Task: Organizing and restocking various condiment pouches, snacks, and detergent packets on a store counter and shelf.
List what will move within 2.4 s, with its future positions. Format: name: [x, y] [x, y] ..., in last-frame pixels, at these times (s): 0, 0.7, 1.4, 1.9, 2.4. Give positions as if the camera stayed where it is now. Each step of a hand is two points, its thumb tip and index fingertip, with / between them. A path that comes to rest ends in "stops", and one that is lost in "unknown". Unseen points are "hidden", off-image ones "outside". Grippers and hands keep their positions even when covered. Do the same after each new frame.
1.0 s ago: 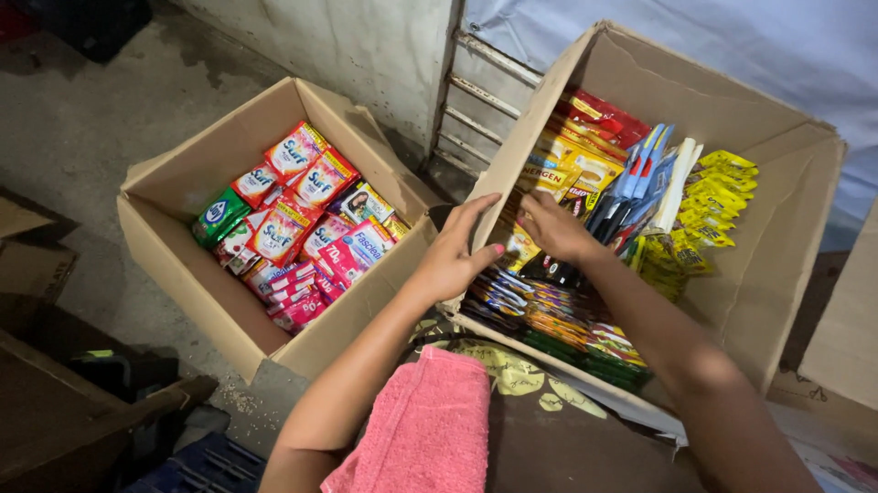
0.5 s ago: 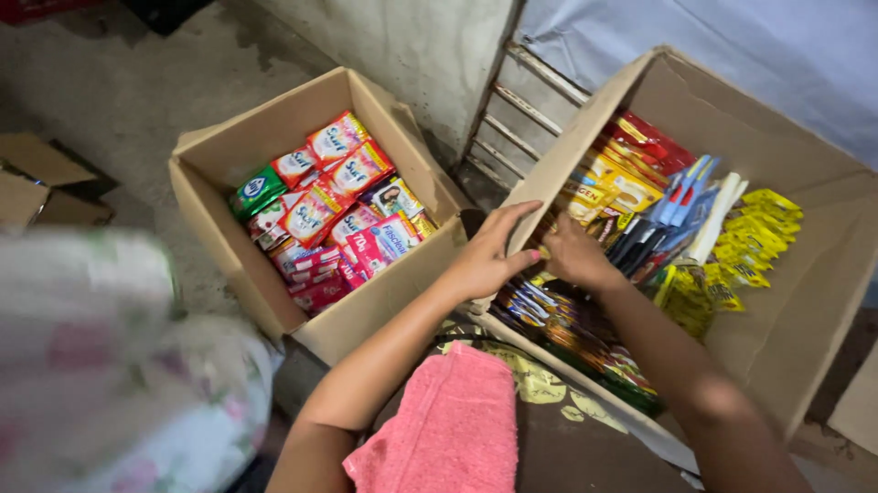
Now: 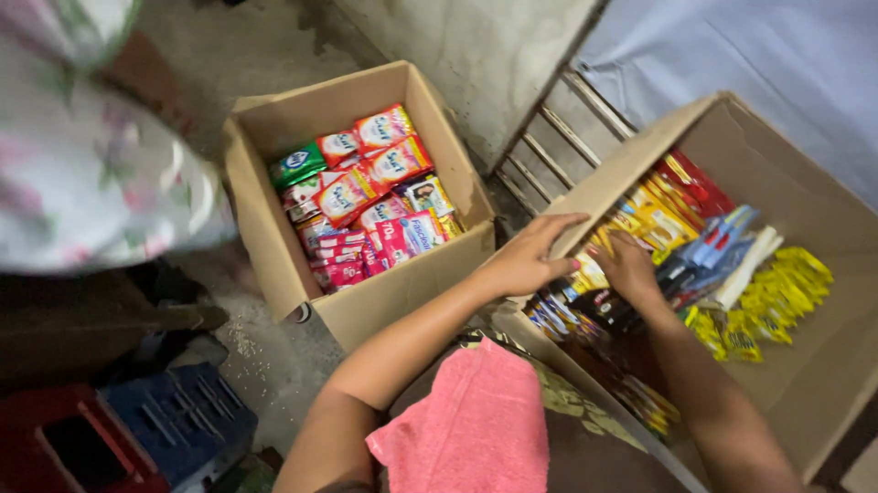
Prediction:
yellow Energen sachet bundle: [648, 226] [727, 206] [603, 226] [434, 282] [194, 488]
left hand: [575, 265]/[581, 213] [593, 264]/[588, 209] [628, 290]/[502, 181] [393, 343]/[334, 257] outside
right hand: [590, 250]/[600, 235] [762, 215]/[759, 203] [637, 216]/[660, 164] [486, 316]/[476, 181] outside/[188, 429]

